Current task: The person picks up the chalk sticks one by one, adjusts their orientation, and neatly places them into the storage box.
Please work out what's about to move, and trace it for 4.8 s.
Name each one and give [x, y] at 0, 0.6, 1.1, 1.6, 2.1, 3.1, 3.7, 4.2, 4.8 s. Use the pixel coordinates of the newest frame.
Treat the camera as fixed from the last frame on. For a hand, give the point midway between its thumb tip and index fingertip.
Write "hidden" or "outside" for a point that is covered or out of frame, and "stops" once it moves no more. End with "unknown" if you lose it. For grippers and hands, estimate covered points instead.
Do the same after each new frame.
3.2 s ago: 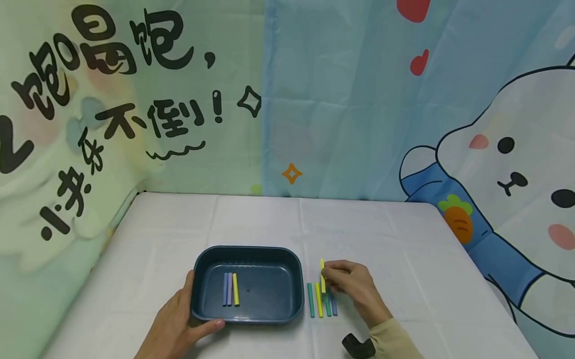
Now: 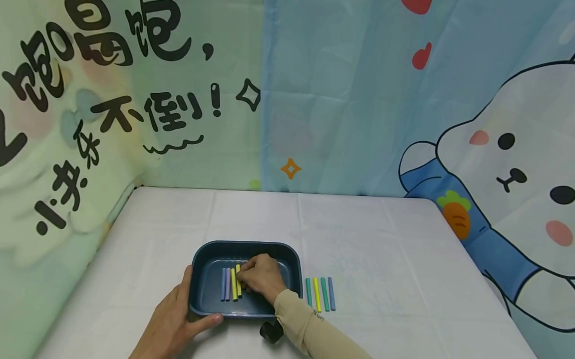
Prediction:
right hand: [261, 269] [260, 271] [260, 270] [263, 266] [277, 258] [332, 254] [348, 269] [349, 277] [348, 278]

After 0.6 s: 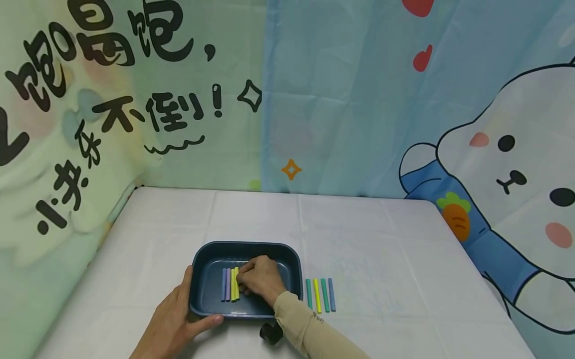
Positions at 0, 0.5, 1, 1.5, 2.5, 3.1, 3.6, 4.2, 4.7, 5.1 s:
blue chalk stick: [332, 294] [332, 294] [332, 294] [332, 294] [332, 294] [332, 294] [332, 295] [332, 295] [331, 287] [327, 283]
right hand: [261, 271] [260, 271] [263, 266] [278, 259] [333, 255] [349, 270] [349, 278] [348, 279] [348, 270] [343, 267]

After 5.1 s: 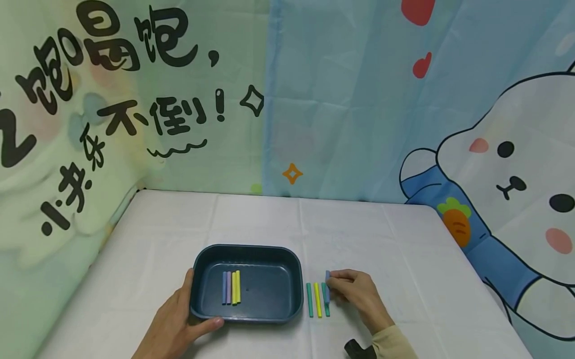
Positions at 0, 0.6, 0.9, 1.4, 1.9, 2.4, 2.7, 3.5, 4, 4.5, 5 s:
blue chalk stick: [327, 286] [315, 281] [308, 274] [290, 270] [270, 272] [258, 273] [253, 275] [248, 282] [246, 284] stops
right hand: [344, 271] [332, 265] [326, 258] [307, 254] [290, 256] [279, 259] [275, 261] [269, 270] [268, 270] [267, 272] [272, 267]

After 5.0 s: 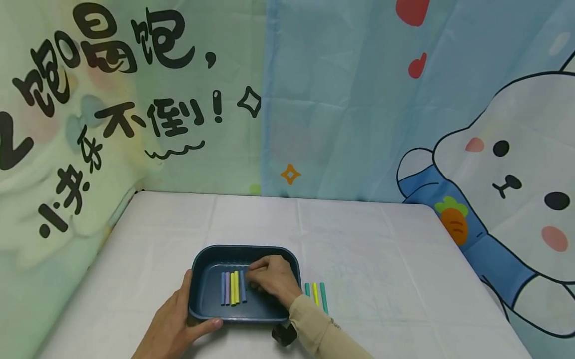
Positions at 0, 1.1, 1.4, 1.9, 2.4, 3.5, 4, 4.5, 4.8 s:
green chalk stick: [323, 298] [323, 298] [323, 298] [323, 298] [324, 299] [322, 294] [316, 286] [305, 279] [296, 275]
right hand: [270, 267] [317, 255] [334, 260] [342, 279] [340, 282] [338, 278] [331, 269] [321, 262] [315, 257]

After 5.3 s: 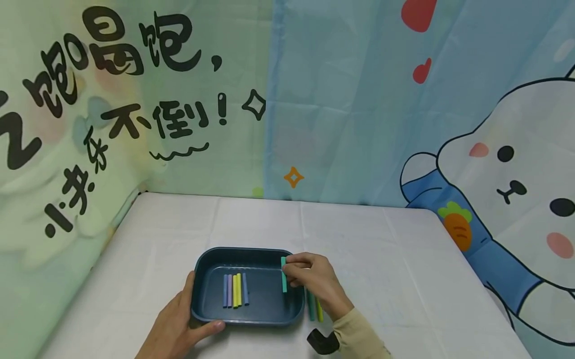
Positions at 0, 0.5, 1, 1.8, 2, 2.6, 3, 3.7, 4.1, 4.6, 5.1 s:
green chalk stick: [284, 274] [264, 277] [259, 279] [253, 284] [252, 286] [250, 290] stops
right hand: [303, 257] [286, 260] [281, 263] [274, 268] [273, 270] [275, 275] [272, 275] [277, 268] [286, 264] [310, 259] [331, 265]

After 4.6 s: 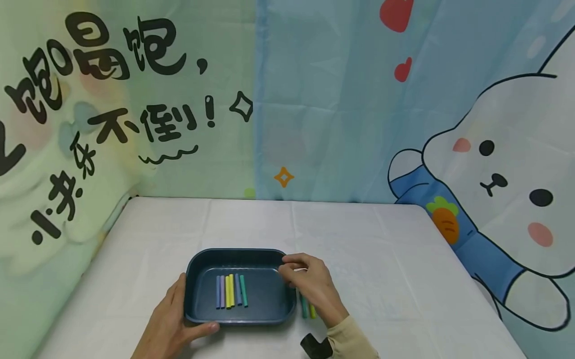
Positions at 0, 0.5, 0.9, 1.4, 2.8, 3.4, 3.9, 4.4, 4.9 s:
yellow chalk stick: [313, 310] [313, 310] [313, 310] [309, 299] [311, 294] [300, 278] [270, 270] [252, 273] [247, 277]
right hand: [300, 257] [322, 262] [331, 273] [328, 281] [329, 276] [319, 261] [293, 254] [276, 258] [271, 262]

